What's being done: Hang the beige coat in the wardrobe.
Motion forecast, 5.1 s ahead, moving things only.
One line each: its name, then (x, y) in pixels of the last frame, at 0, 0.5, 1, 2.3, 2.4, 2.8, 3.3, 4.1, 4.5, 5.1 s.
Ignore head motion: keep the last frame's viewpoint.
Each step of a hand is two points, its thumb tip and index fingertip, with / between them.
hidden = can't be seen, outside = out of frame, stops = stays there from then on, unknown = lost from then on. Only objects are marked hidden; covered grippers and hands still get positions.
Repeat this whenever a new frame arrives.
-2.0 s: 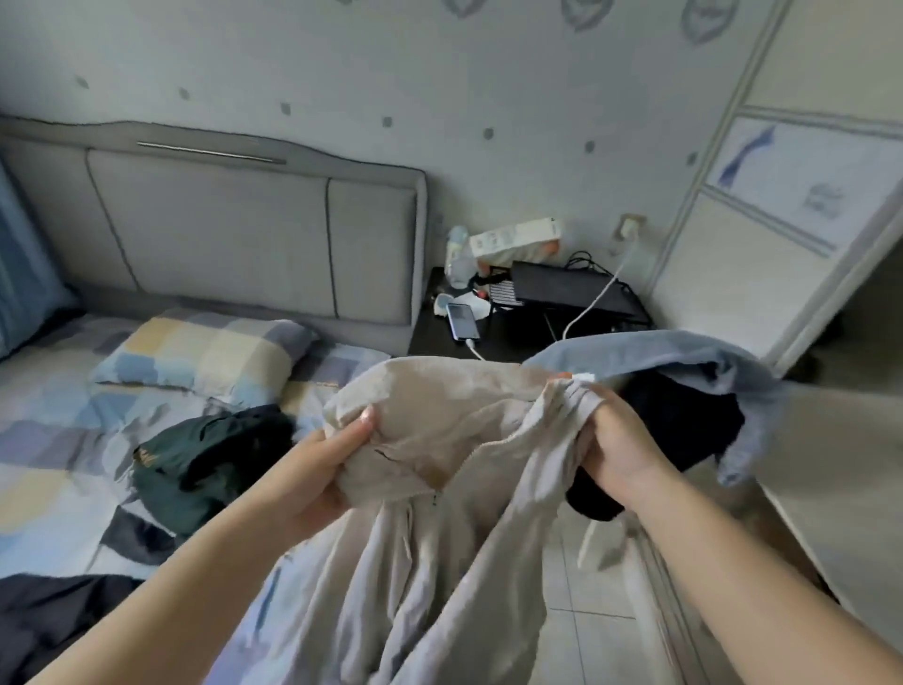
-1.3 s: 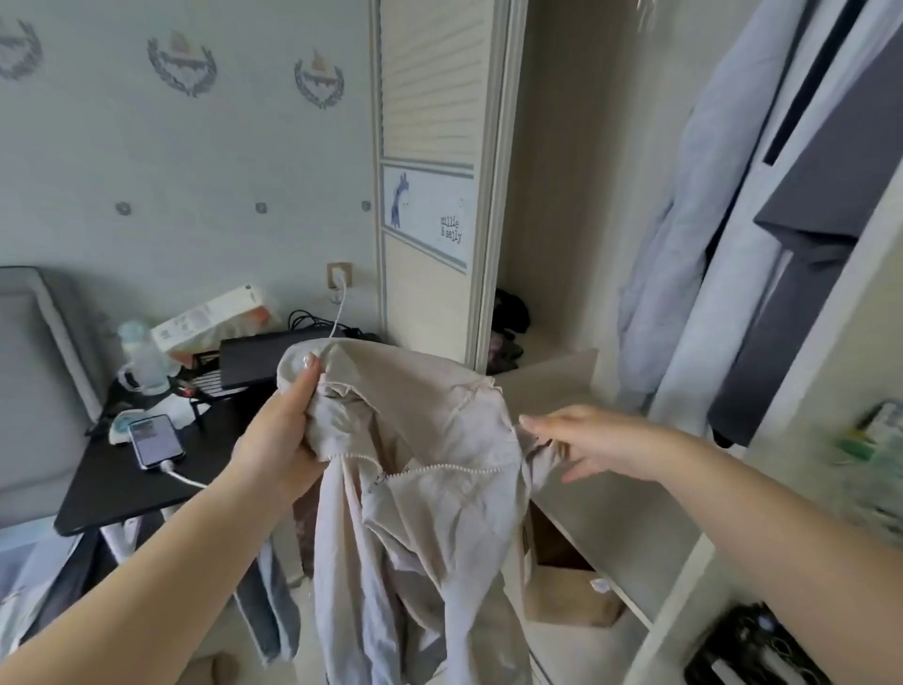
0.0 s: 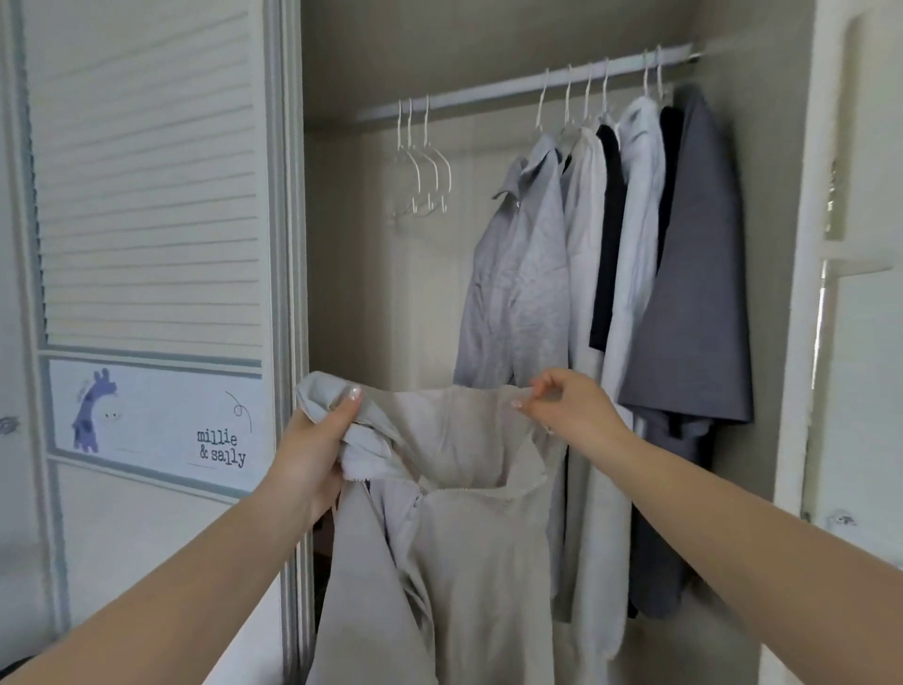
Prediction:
beige hooded coat: (444, 544) (460, 357) (437, 287) (426, 321) (427, 343) (410, 458) (350, 583) (341, 635) (371, 636) (390, 623)
white wire hanger: (436, 172) (436, 172) (436, 172) (464, 177) (474, 189) (477, 282) (416, 388) (395, 449) (441, 441) (427, 473)
left hand: (358, 391)/(370, 397) (411, 257)/(402, 247) (412, 206)/(406, 200) (407, 237)/(400, 232) (408, 248)/(398, 241) (402, 325)/(376, 301) (290, 403)/(295, 401) (251, 433)/(267, 427) (330, 420)/(337, 414) (372, 416)/(390, 409)
right hand: (509, 398)/(535, 402) (487, 275)/(498, 254) (433, 157)/(443, 179) (461, 179)/(465, 159) (463, 199)/(472, 173) (511, 281)/(502, 257) (566, 368)/(544, 349) (575, 395)/(541, 382) (582, 393)/(554, 383) (529, 422)/(505, 413)

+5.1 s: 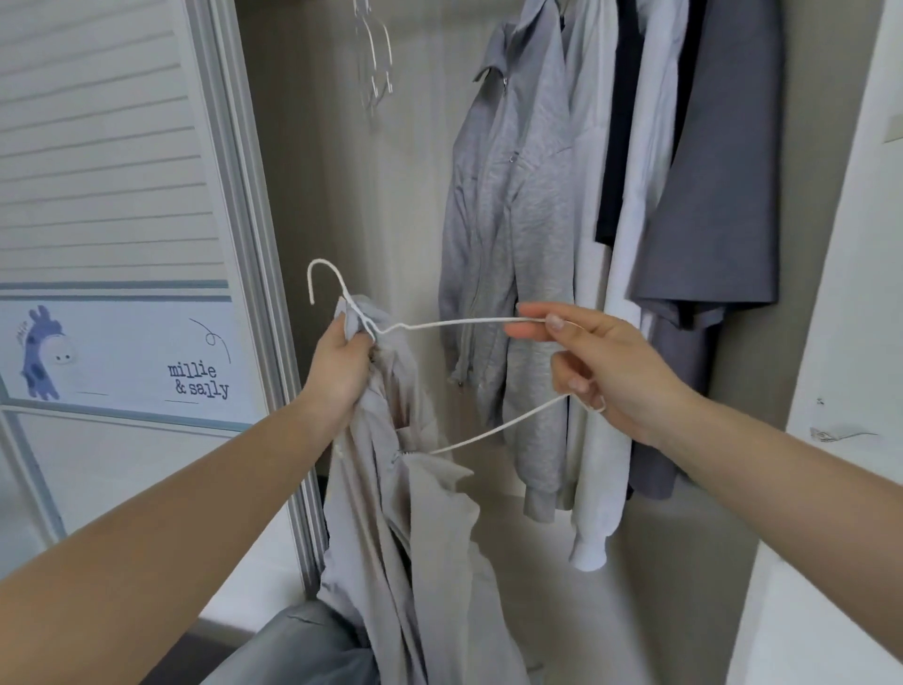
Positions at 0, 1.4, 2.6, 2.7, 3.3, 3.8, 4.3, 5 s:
beige hooded coat: (409, 530) (431, 561) (481, 593) (492, 603) (400, 603) (376, 612) (362, 619) (362, 581)
white wire hanger: (444, 379) (390, 443) (457, 442) (448, 439) (355, 430) (307, 417) (307, 431) (300, 430)
left hand: (366, 330)/(384, 320) (333, 392)/(328, 410) (425, 432)/(394, 394) (460, 442)/(441, 429) (362, 444)/(379, 415) (307, 427)/(325, 398) (300, 446)/(316, 415) (289, 436)/(306, 412)
right hand: (550, 317)/(523, 309) (543, 508)/(531, 497) (516, 491)/(509, 487) (495, 497)/(484, 496) (509, 559)/(502, 554) (471, 499)/(427, 506) (389, 517)/(372, 486) (533, 379)/(516, 367)

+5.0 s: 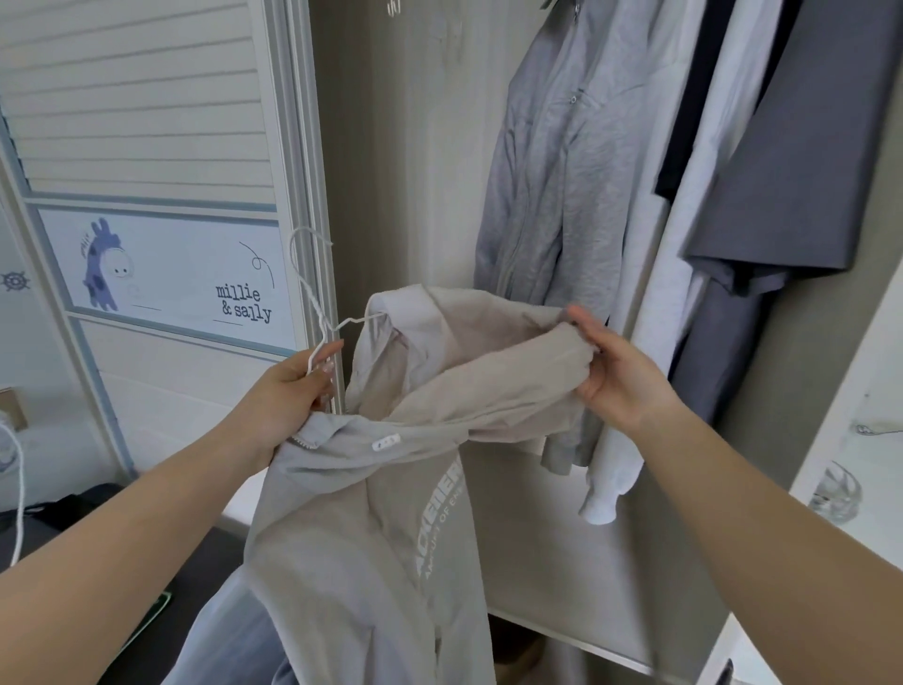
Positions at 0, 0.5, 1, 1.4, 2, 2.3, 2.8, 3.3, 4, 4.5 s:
beige hooded coat: (388, 494) (395, 505) (390, 527) (388, 535) (395, 522) (404, 523) (486, 410) (547, 217) (544, 77) (542, 57)
white wire hanger: (339, 353) (357, 359) (389, 352) (372, 311) (362, 328) (377, 325) (461, 227) (539, 4) outside outside
left hand: (329, 358)/(346, 337) (347, 361)/(363, 344) (381, 359)/(406, 340) (360, 328)/(387, 301) (344, 342)/(374, 326) (382, 328)/(407, 327) (483, 194)/(519, 242) (547, 125)/(532, 83) outside outside
right hand: (571, 328)/(555, 314) (517, 396)/(514, 407) (451, 439)/(439, 443) (412, 552)/(420, 537) (490, 459)/(482, 436) (457, 432)/(456, 444) (491, 271)/(472, 264) (562, 35)/(564, 35) outside outside

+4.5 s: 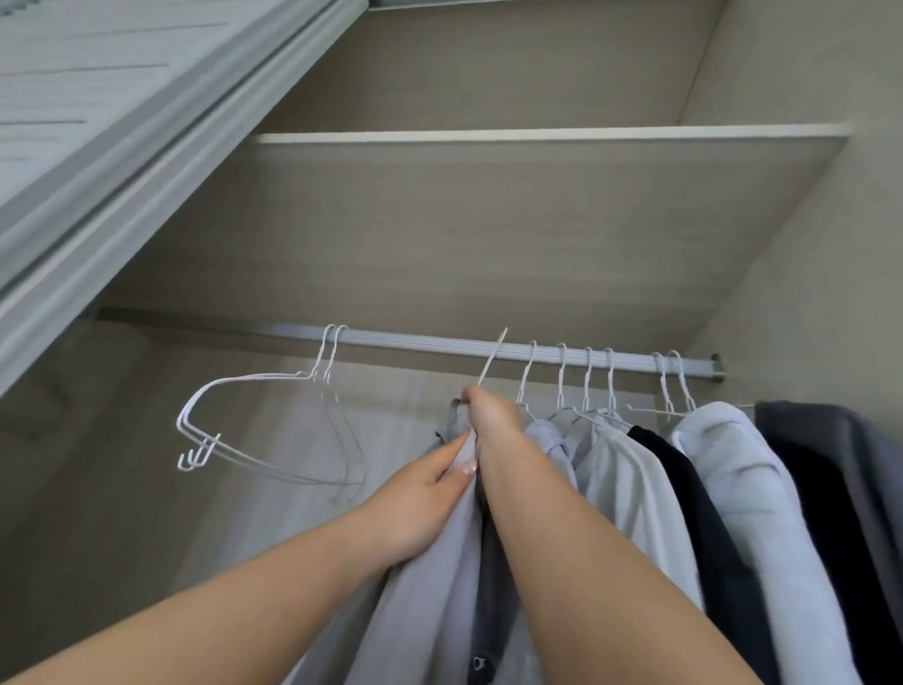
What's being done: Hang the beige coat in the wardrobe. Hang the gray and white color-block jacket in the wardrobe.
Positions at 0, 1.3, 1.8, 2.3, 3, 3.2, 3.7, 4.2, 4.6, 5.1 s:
beige hooded coat: (423, 600) outside stops

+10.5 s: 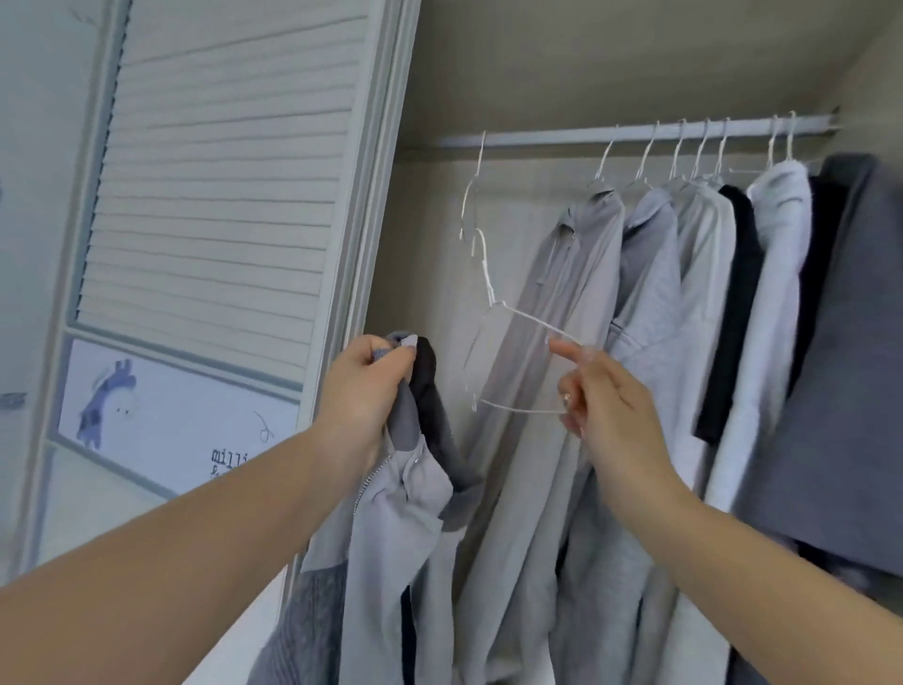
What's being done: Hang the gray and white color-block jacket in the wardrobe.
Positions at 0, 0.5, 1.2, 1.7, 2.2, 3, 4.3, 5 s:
gray and white color-block jacket: (381, 544) outside outside outside outside outside outside outside
white wire hanger: (515, 360) (587, 497) (552, 620) (553, 650) (497, 650) outside (503, 681) (539, 628)
left hand: (410, 346)/(390, 366) (348, 509)/(372, 505) (459, 528)/(457, 561) (467, 533)/(454, 576) (414, 539)/(391, 592) (446, 660)/outside (490, 655)/(478, 658) (428, 576)/(415, 570)
right hand: (581, 350)/(546, 342) (894, 547)/(855, 557) (759, 615)/(736, 666) outside outside outside outside outside

